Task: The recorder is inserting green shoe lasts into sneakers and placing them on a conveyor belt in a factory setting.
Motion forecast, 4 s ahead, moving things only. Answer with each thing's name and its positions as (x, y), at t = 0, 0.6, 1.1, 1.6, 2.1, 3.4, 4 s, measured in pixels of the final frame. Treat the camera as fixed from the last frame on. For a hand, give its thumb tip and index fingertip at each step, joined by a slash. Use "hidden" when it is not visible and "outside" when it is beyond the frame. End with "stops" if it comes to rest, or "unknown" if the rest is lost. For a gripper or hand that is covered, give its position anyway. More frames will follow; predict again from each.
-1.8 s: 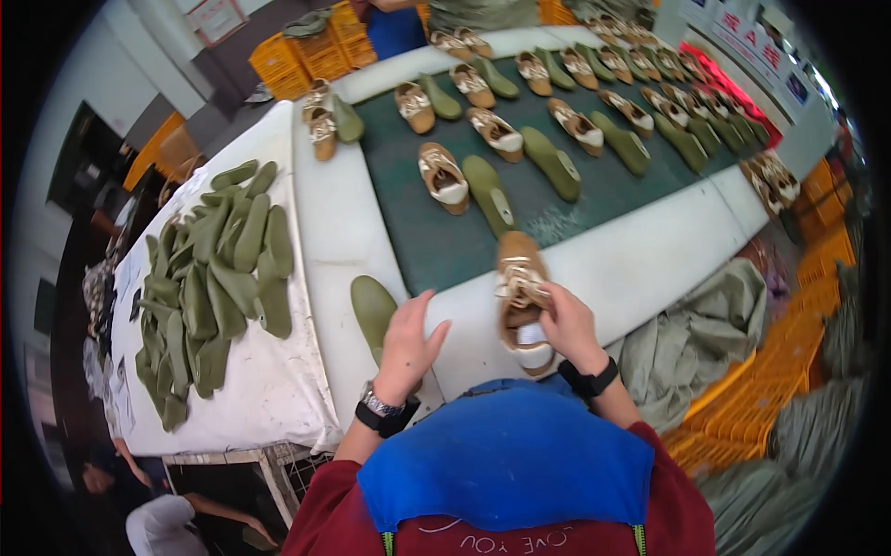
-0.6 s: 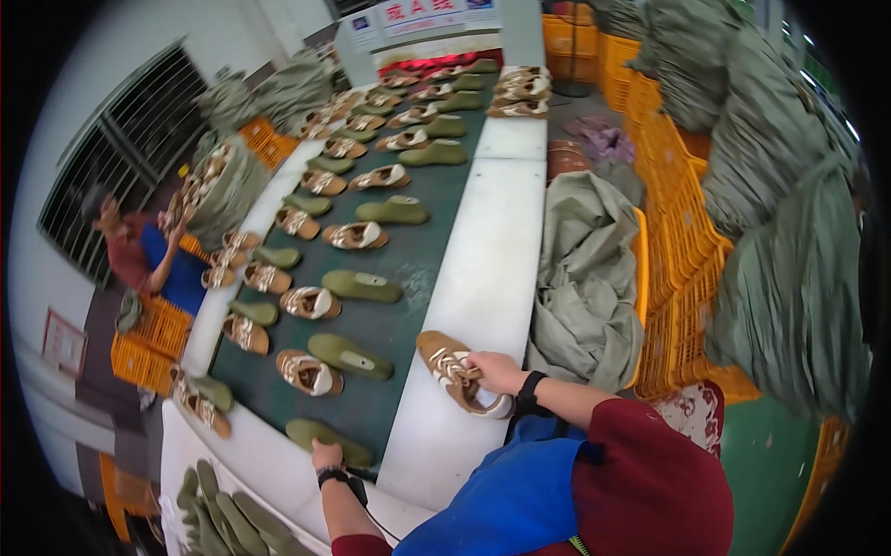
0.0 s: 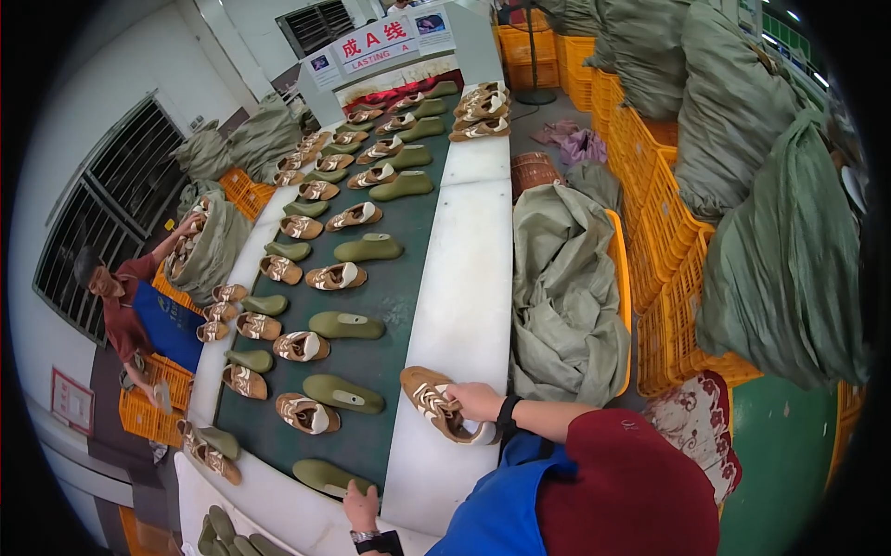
brown and white sneaker: (445, 404) (440, 432) (406, 452) (413, 449) (416, 450) (372, 536) (393, 546)
left hand: (370, 486)/(347, 475) (444, 467)/(416, 450) (421, 467)/(404, 454) (416, 467)/(407, 459) (424, 470)/(419, 472) outside (448, 546)/(426, 553)
right hand: (460, 406)/(454, 399) (453, 431)/(442, 422) (422, 459)/(412, 447) (430, 460)/(415, 452) (433, 465)/(417, 456) (482, 366)/(475, 358) (554, 369)/(564, 355)

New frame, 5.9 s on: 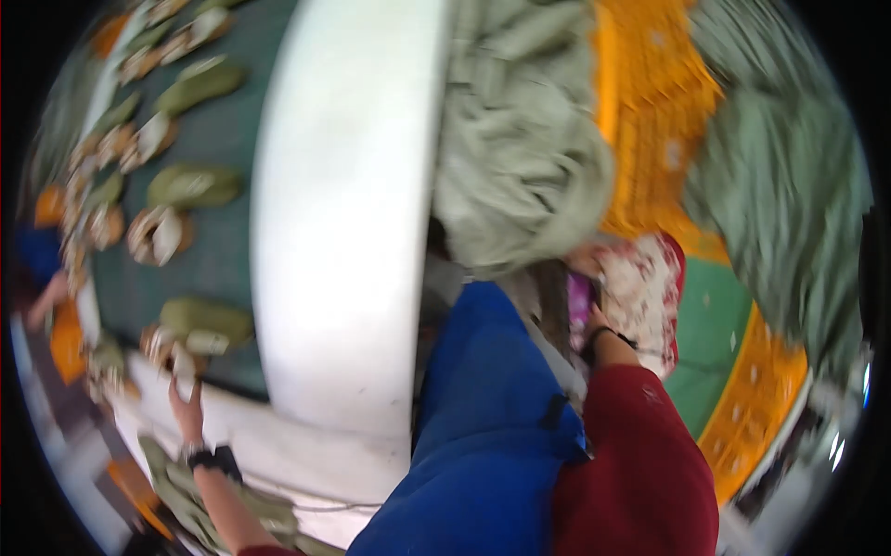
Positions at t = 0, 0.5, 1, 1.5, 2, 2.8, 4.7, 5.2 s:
green shoe last: (260, 505) (260, 505) (260, 505) (260, 505) (260, 505) (260, 505) (260, 505) (287, 482)
left hand: (195, 385)/(173, 371) (212, 398)/(188, 390) (247, 409)/(226, 402) (403, 470)/(370, 478) (385, 461)/(361, 476) (384, 458)/(363, 474) (315, 495)/(298, 508) (308, 487)/(296, 487)
right hand: (595, 330)/(594, 321) (551, 311)/(543, 301) (515, 272)/(496, 272) (502, 242)/(495, 239) (520, 245)/(507, 239) (491, 228)/(461, 211) (440, 167)/(416, 146) (306, 372)/(270, 376)

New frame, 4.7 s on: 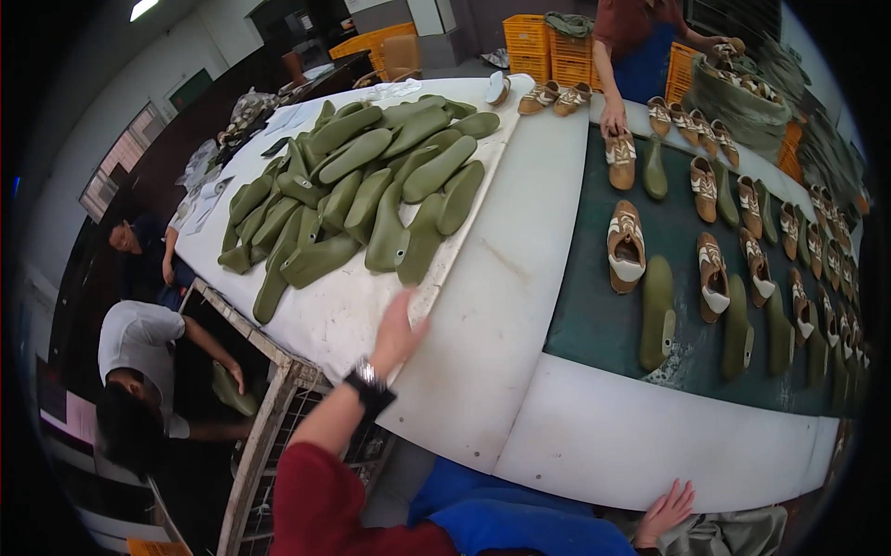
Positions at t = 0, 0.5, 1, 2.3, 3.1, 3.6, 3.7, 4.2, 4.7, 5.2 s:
green shoe last: (422, 239) (454, 303) (496, 358) (507, 348) (502, 348) (502, 340) (502, 338) (504, 344) (498, 339) (508, 335)
green shoe last: (386, 229) (386, 229) (388, 212) (465, 339) (464, 337) (463, 329) (465, 329) (467, 336) (464, 327) (468, 326)
green shoe last: (366, 204) (366, 204) (366, 204) (366, 204) (378, 194) (389, 263) (430, 299) (426, 321) stops
green shoe last: (340, 200) (340, 200) (340, 200) (340, 200) (340, 200) (340, 200) (340, 200) (356, 213) (386, 315) (386, 315)
left hand: (427, 325)/(414, 294) (443, 325)/(435, 301) (404, 251)/(385, 214) (484, 396)/(458, 353) (398, 230)/(377, 202) (372, 278)/(394, 283) (398, 307)/(408, 314) (361, 223)/(339, 219) (324, 269)/(319, 258) (321, 286)/(309, 279)
right hand: (665, 498)/(680, 482) (618, 425)/(626, 395) (473, 384)/(476, 379) (468, 367)/(477, 339) (459, 383)/(471, 354) (455, 368)/(469, 340) (458, 367)/(472, 338) (455, 382)/(471, 366) (464, 367)/(478, 357) (450, 362)/(469, 357)

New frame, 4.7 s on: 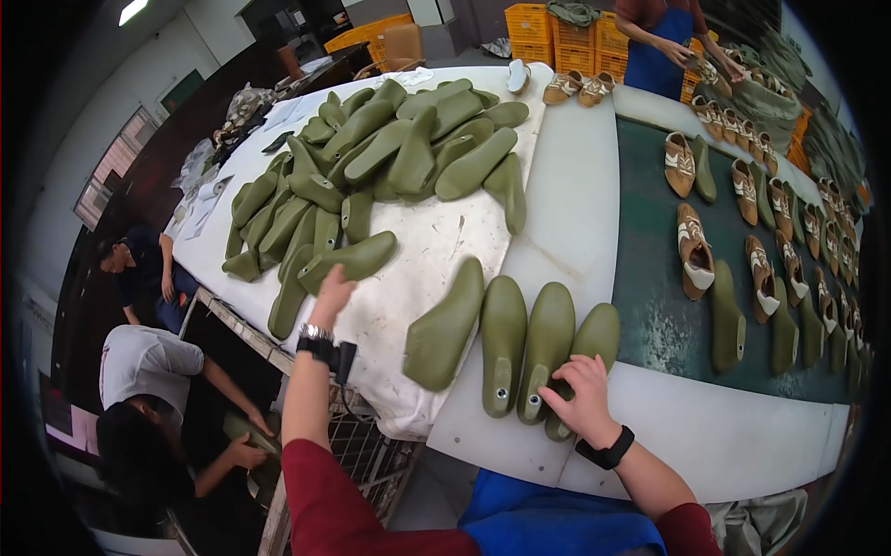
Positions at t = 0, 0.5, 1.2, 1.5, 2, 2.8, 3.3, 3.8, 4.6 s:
green shoe last: (546, 347) (548, 346) (543, 343) (546, 336) (547, 332) (542, 331) (543, 328) stops
green shoe last: (348, 261) (371, 275) (429, 340) stops
grey-green woven sack: (759, 524) (759, 524) (759, 524) (759, 524) (759, 524) (759, 524) (759, 524) (759, 524) (720, 550)
left hand: (361, 277)/(352, 263) (356, 296)/(340, 287) (513, 393)/(502, 356) (541, 395)/(533, 366) (552, 390)/(543, 361) (542, 385)/(531, 362) (550, 378)/(535, 351) (549, 379)/(534, 352) (543, 375)/(529, 350)
right hand: (547, 392)/(562, 380) (533, 389)/(552, 382) (543, 417)/(573, 367) (549, 409)/(578, 359) (647, 480)/(661, 457) (682, 487)/(695, 474) outside/(667, 545) outside unknown

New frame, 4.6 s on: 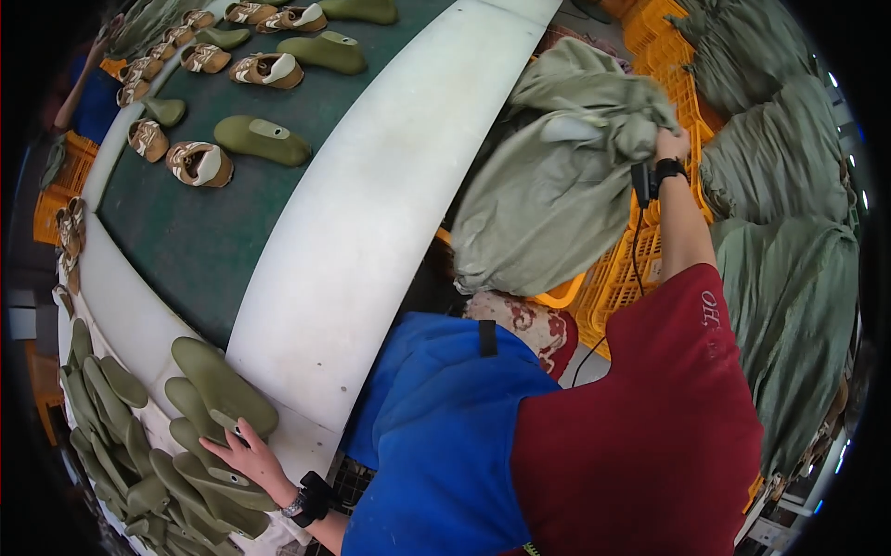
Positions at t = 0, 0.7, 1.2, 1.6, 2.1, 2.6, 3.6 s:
green shoe last: (224, 385) (224, 385) (224, 385) (224, 385) (224, 385) (227, 363) (221, 359)
grey-green woven sack: (557, 174) (546, 182) (542, 155) (543, 155) (564, 151) stops
left hand: (237, 424)/(222, 426) (236, 425)/(225, 427) (235, 426)/(227, 431) (258, 421)/(240, 425) (248, 418)/(218, 419) (257, 416)/(227, 420) (233, 416)/(221, 418)
right hand: (652, 124)/(657, 127) (550, 249)/(538, 223) (550, 191)/(552, 182) (530, 239)/(521, 220) (222, 377)/(210, 365) (249, 408)/(229, 397) (237, 414)/(231, 411)

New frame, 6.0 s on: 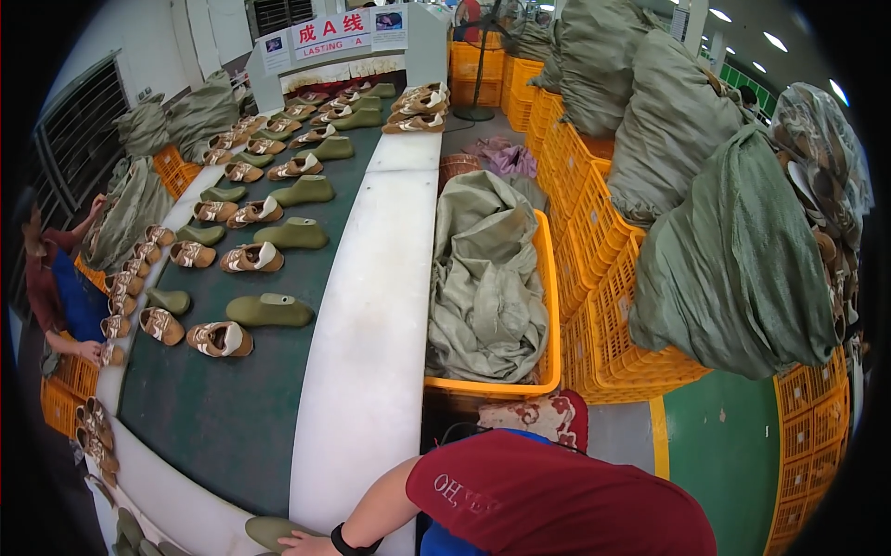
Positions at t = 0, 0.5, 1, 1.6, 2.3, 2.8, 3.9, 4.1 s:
right hand: outside outside outside outside outside/(312, 554) stops

